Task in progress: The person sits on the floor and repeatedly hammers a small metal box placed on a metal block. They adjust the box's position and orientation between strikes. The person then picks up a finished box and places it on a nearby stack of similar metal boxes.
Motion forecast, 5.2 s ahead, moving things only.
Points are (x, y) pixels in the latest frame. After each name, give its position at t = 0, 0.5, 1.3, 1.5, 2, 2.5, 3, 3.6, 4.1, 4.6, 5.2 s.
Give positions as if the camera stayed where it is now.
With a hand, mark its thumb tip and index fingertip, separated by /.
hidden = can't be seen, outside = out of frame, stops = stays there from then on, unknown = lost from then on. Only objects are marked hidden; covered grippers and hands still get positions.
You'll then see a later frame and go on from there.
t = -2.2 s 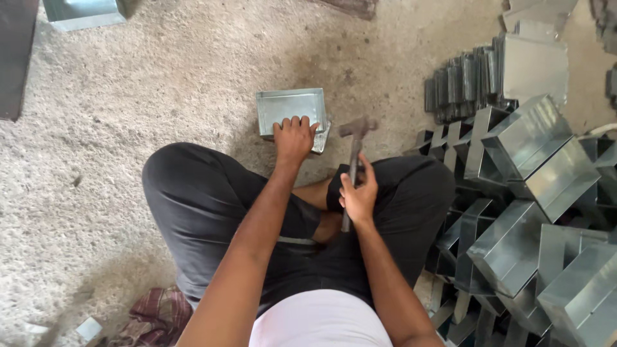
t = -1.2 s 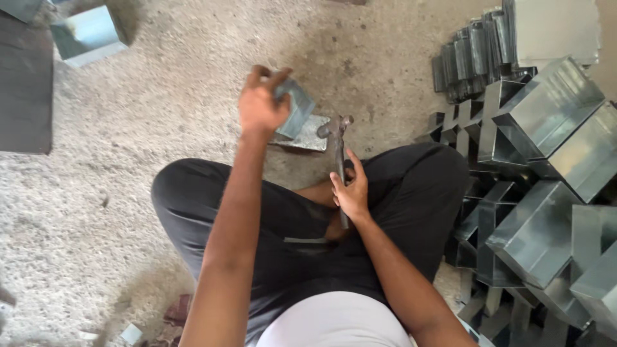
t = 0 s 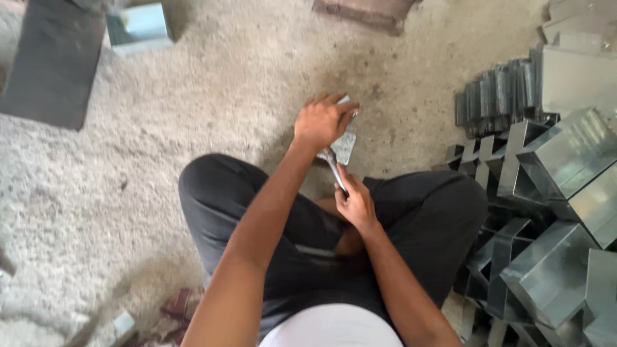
ball-peen hammer: (334, 166) (353, 163) (371, 166) (376, 169) (368, 165) (358, 167) (360, 166) (362, 159) (355, 156) (319, 158) (316, 166)
small open sheet-metal box: (339, 112) (296, 114) (307, 127) (310, 129) (312, 126) (304, 167) (258, 92) (280, 104) (304, 117) (303, 121) (299, 120)
left hand: (353, 111)/(355, 102) (274, 98)/(270, 79) (264, 116)/(261, 117) (258, 118)/(264, 118) (284, 132)/(275, 115) (299, 130)/(304, 119) (260, 118)/(234, 100) (289, 109)/(269, 101) (303, 124)/(293, 112) (301, 115)/(300, 105) (301, 115)/(301, 104)
right hand: (339, 183)/(338, 159) (345, 176)/(358, 156) (362, 177)/(377, 163) (365, 179)/(380, 163) (360, 175)/(373, 160) (352, 180)/(366, 160) (352, 176)/(366, 159) (353, 174)/(368, 156) (348, 175)/(365, 153) (322, 172)/(330, 147) (327, 183)/(328, 157)

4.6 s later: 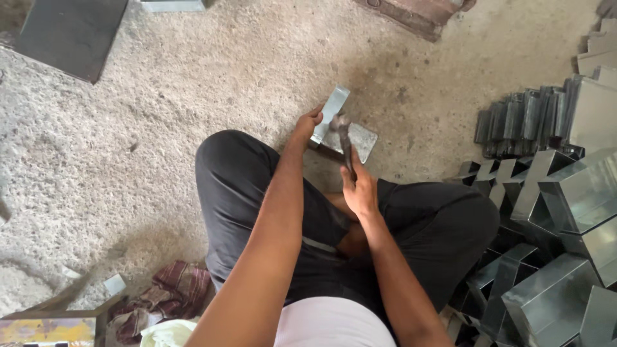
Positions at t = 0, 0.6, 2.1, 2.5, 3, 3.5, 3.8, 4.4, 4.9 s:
ball-peen hammer: (347, 151) (342, 159) (372, 174) (375, 153) (388, 170) (388, 170) (388, 170) (372, 181) (381, 162)
small open sheet-metal box: (330, 114) (328, 111) outside stops
small open sheet-metal box: (581, 191) (581, 191) (581, 191) (581, 191) (581, 191) (559, 153) (353, 126) (323, 142) (325, 150)
left hand: (325, 108)/(326, 98) (327, 108)/(327, 97) (328, 118)/(317, 105) (317, 131)/(304, 119) (322, 124)/(306, 106) (332, 112)/(335, 111) (327, 114)/(329, 119) (330, 120)/(336, 113) (335, 136)/(349, 122)
right hand: (343, 166)/(356, 143) (346, 178)/(351, 153) (347, 171)/(373, 152) (359, 160)/(368, 144) (414, 163)/(441, 148) (512, 155)/(516, 162) (350, 177)/(353, 173) (366, 172)/(366, 167) (374, 166)/(391, 147)

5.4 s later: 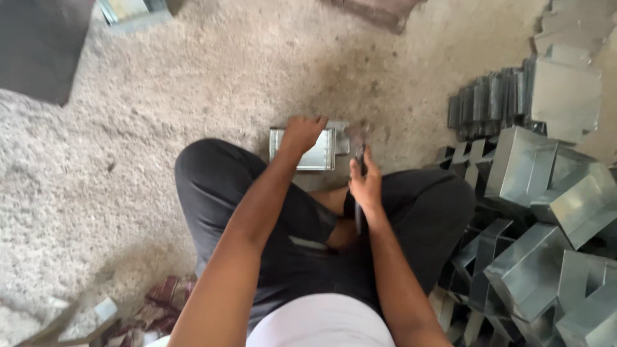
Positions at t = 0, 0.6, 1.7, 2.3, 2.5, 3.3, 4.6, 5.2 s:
ball-peen hammer: (360, 162) (388, 135) (400, 138) (316, 132) (329, 126) (325, 145) (371, 150) (354, 168)
small open sheet-metal box: (303, 148) (305, 131) (336, 113) (342, 112) (339, 108) (344, 109) (312, 136) (296, 125)
left hand: (317, 129)/(324, 119) (321, 123)/(322, 117) (313, 130)/(309, 112) (316, 130)/(313, 112) (317, 130)/(312, 112) (318, 130)/(313, 111) (305, 118)/(310, 98) (290, 138)/(267, 124)
right hand: (352, 165)/(363, 149) (374, 140)/(393, 116) (379, 158)/(406, 124) (318, 149)/(323, 118) (322, 145)/(330, 113) (327, 165)/(335, 134) (362, 160)/(376, 140) (348, 170)/(358, 151)

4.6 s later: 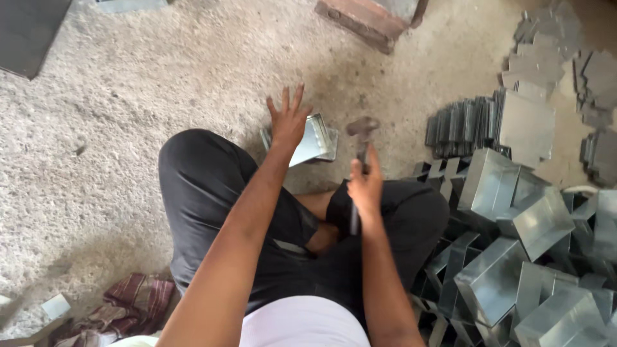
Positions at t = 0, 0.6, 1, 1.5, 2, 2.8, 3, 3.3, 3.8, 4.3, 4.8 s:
ball-peen hammer: (361, 159) (342, 175) (333, 170) (326, 161) (325, 152) (323, 156) (322, 153) (321, 162) (314, 165) (355, 169) (345, 173)
small open sheet-metal box: (301, 141) (288, 128) (320, 122) (316, 128) (318, 118) (322, 125) (324, 119) (326, 127) (326, 126) (302, 109) (305, 112)
left hand: (298, 122)/(306, 103) (282, 139)/(260, 123) (295, 131)/(298, 107) (293, 133)/(295, 113) (296, 130)/(297, 109) (291, 148)/(317, 112) (292, 143)/(321, 112) (290, 140)/(323, 114) (300, 147)/(323, 110) (283, 104)/(273, 88) (302, 134)/(298, 116)
right hand: (353, 167)/(367, 149) (337, 176)/(348, 158) (328, 177)/(338, 160) (325, 167)/(332, 151) (326, 162)/(333, 146) (319, 162)/(326, 148) (319, 161)/(325, 146) (316, 165)/(322, 149) (308, 166)/(313, 149) (347, 174)/(355, 163) (342, 172)/(350, 159)

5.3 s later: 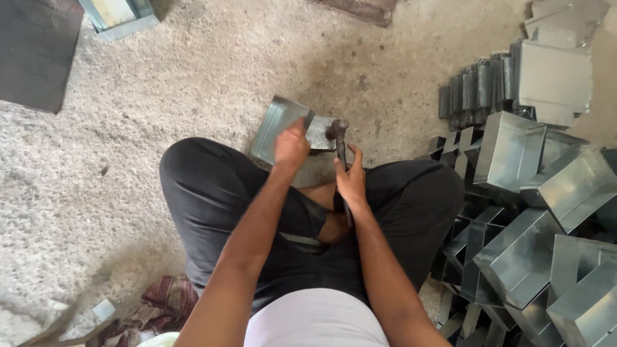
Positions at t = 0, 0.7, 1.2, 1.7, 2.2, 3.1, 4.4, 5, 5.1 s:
ball-peen hammer: (341, 159) (367, 142) (319, 142) (309, 141) (348, 157) (344, 148) (341, 135) (348, 155) (346, 153)
small open sheet-metal box: (280, 131) (320, 101) (320, 104) (319, 102) (283, 116) (294, 137) (296, 135) (288, 102) (286, 104)
left hand: (303, 130)/(303, 116) (287, 104)/(297, 116) (290, 105)/(300, 117) (287, 105)/(298, 117) (311, 124)/(310, 123) (314, 141)/(301, 104) (319, 138)/(296, 101) (303, 116)/(301, 99) (302, 123)/(304, 113)
right hand: (338, 158)/(350, 143) (340, 167)/(358, 142) (316, 157)/(324, 135) (317, 159)/(321, 137) (340, 160)/(352, 146) (336, 148)/(344, 131) (336, 147)/(344, 129) (341, 157)/(351, 147) (341, 157)/(350, 147)

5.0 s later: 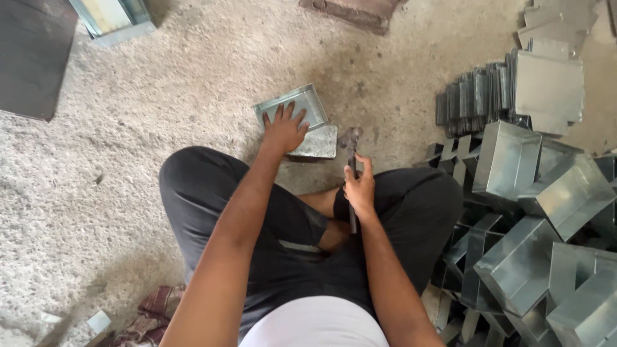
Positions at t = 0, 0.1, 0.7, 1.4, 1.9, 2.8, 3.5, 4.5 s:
ball-peen hammer: (352, 166) (350, 163) (352, 165) (346, 171) (430, 145) (352, 157) (374, 130) (308, 145)
small open sheet-metal box: (291, 112) (289, 114) (299, 149) (298, 148) (299, 134) (297, 132) (322, 116) (322, 115)
left hand: (306, 126)/(304, 109) (305, 134)/(307, 123) (317, 135)/(313, 121) (301, 129)/(311, 117) (304, 129)/(312, 116) (304, 127)/(306, 118) (301, 135)/(300, 118) (302, 132)/(299, 118)
right hand: (345, 168)/(354, 157) (345, 168)/(354, 157) (345, 170)/(355, 157) (343, 171)/(350, 157) (395, 157)/(419, 144) (346, 160)/(357, 146) (350, 171)/(378, 148) (308, 165)/(309, 141)

